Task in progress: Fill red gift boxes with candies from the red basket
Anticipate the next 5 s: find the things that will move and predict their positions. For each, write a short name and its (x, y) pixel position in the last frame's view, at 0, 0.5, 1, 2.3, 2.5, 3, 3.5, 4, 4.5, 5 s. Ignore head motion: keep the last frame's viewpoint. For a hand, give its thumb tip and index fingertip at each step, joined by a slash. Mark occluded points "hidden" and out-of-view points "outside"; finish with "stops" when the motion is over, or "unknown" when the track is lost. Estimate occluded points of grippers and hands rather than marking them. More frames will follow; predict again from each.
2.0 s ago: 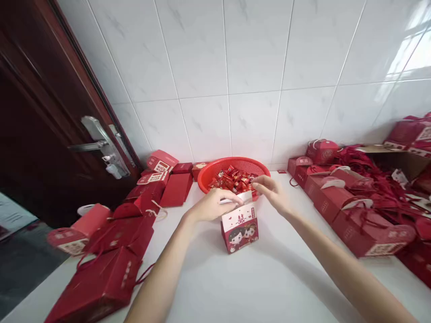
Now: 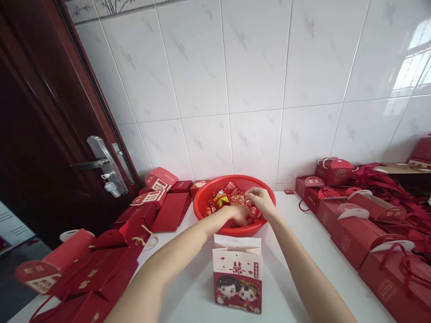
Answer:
handful of red wrapped candies: hidden (244, 191) (244, 193) (255, 194) (255, 195) (255, 195) (250, 195) (251, 191) (253, 194) (253, 194)
left hand: (245, 226)/(250, 222) (248, 192)/(246, 182) (248, 187)/(250, 187) (244, 216)/(253, 208) (239, 213)/(249, 206) (245, 214)/(237, 208) (250, 191)/(241, 196) (245, 179)/(249, 182) (252, 202)/(251, 200) unknown
right hand: (247, 195)/(246, 196) (248, 193)/(248, 188) (248, 192)/(249, 188) (253, 186)/(254, 185) (253, 186)/(253, 184) (252, 186)/(254, 185) (250, 186)/(253, 185) (252, 183)/(258, 185) (253, 183)/(256, 180) (250, 185)/(253, 183)

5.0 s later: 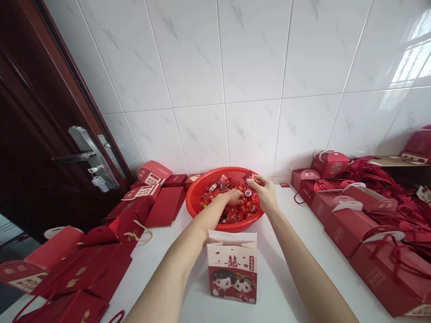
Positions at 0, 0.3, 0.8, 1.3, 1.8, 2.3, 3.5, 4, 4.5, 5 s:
red and white gift box with cartoon couple: (232, 268) (232, 268) (232, 268) (232, 268) (232, 268) (232, 268) (232, 265) (227, 277) (235, 255) (236, 255)
handful of red wrapped candies: (249, 188) (248, 185) (229, 186) (227, 188) (229, 190) (233, 192) (247, 212) (239, 265) hidden hidden
small flat red candy packet: hidden hidden hidden hidden hidden hidden (232, 256) (232, 256) outside outside
right hand: (245, 179)/(249, 177) (253, 172)/(257, 179) (227, 186)/(233, 179) (229, 188)/(236, 181) (235, 191)/(237, 178) (236, 193)/(239, 181) (238, 226)/(236, 219) (224, 292)/(213, 284) outside outside

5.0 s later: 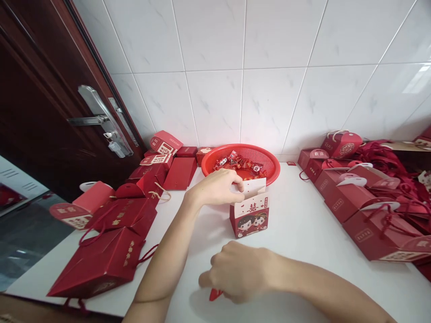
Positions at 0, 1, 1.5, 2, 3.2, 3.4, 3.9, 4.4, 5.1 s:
handful of red wrapped candies: hidden (262, 179) (274, 171) (263, 172) (258, 172) (258, 169) (258, 172) (256, 172) (253, 182)
small flat red candy packet: (215, 293) (250, 190) hidden hidden hidden hidden hidden hidden hidden
left hand: (240, 197)/(241, 198) (242, 202)/(244, 192) (243, 203)/(245, 193) (243, 200)/(247, 193) (251, 165)/(241, 177) (253, 172)/(233, 182) (251, 173)/(231, 182) (249, 172)/(231, 182) (236, 177)/(243, 184)
right hand: (225, 291)/(218, 287) (244, 181)/(257, 179) (269, 166)/(270, 167) (261, 166)/(266, 167) (263, 176)/(258, 172) (264, 172)/(260, 167) (263, 175)/(258, 171) (260, 174)/(258, 172) (260, 182)/(256, 181)

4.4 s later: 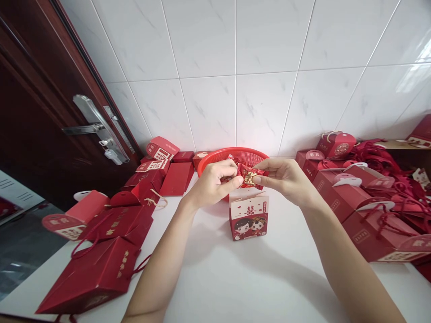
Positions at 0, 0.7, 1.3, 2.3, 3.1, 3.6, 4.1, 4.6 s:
red and white gift box with cartoon couple: (249, 215) (249, 215) (249, 215) (247, 215) (246, 214) (247, 208) (254, 192) (258, 191)
handful of red wrapped candies: (249, 177) (248, 186) (239, 180) (251, 187) hidden hidden hidden hidden
left hand: (242, 177)/(224, 187) (231, 182)/(238, 188) (242, 187)/(248, 171) (244, 193)/(248, 193) (241, 198)/(246, 190) (234, 192)/(247, 185) (237, 168)/(238, 158) (238, 169)/(240, 166)
right hand: (252, 179)/(251, 176) (254, 186)/(251, 185) (250, 178)/(248, 178) (257, 183)/(249, 186) (255, 185)/(251, 178) (261, 187)/(266, 186) (265, 170)/(275, 172) (269, 165)/(268, 165)

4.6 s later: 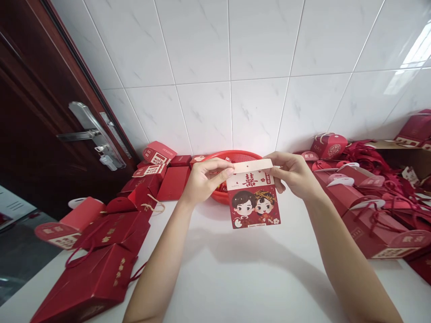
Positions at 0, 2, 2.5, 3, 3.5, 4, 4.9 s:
red and white gift box with cartoon couple: (253, 194) hidden (418, 191) outside stops
small red gift box with beige rope handles: (129, 201) (129, 201) (129, 201) (129, 201) (129, 201) (129, 201) (273, 262)
left hand: (234, 172)/(236, 169) (249, 188)/(250, 188) (250, 188)/(250, 189) (248, 191)/(250, 191) (171, 180)/(176, 180) (127, 203)/(129, 202) (281, 246)/(273, 251)

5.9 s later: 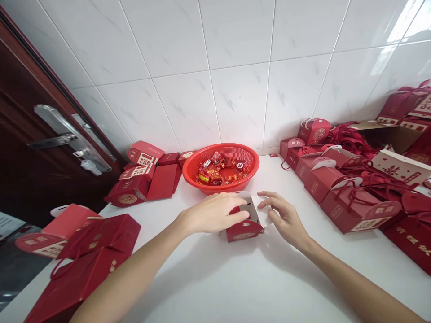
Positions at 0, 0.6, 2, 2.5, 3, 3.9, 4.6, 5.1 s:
small red gift box with beige rope handles: (242, 222) (236, 234) (228, 213) stops
left hand: (248, 213)/(245, 217) (238, 267)/(231, 218) unknown
right hand: (271, 213)/(259, 211) (265, 220)/(254, 223) (219, 260)/(221, 262) (203, 271)/(197, 265) (221, 175)/(225, 179) (232, 168)/(232, 171) (233, 165)/(230, 159) (230, 162)/(234, 164)

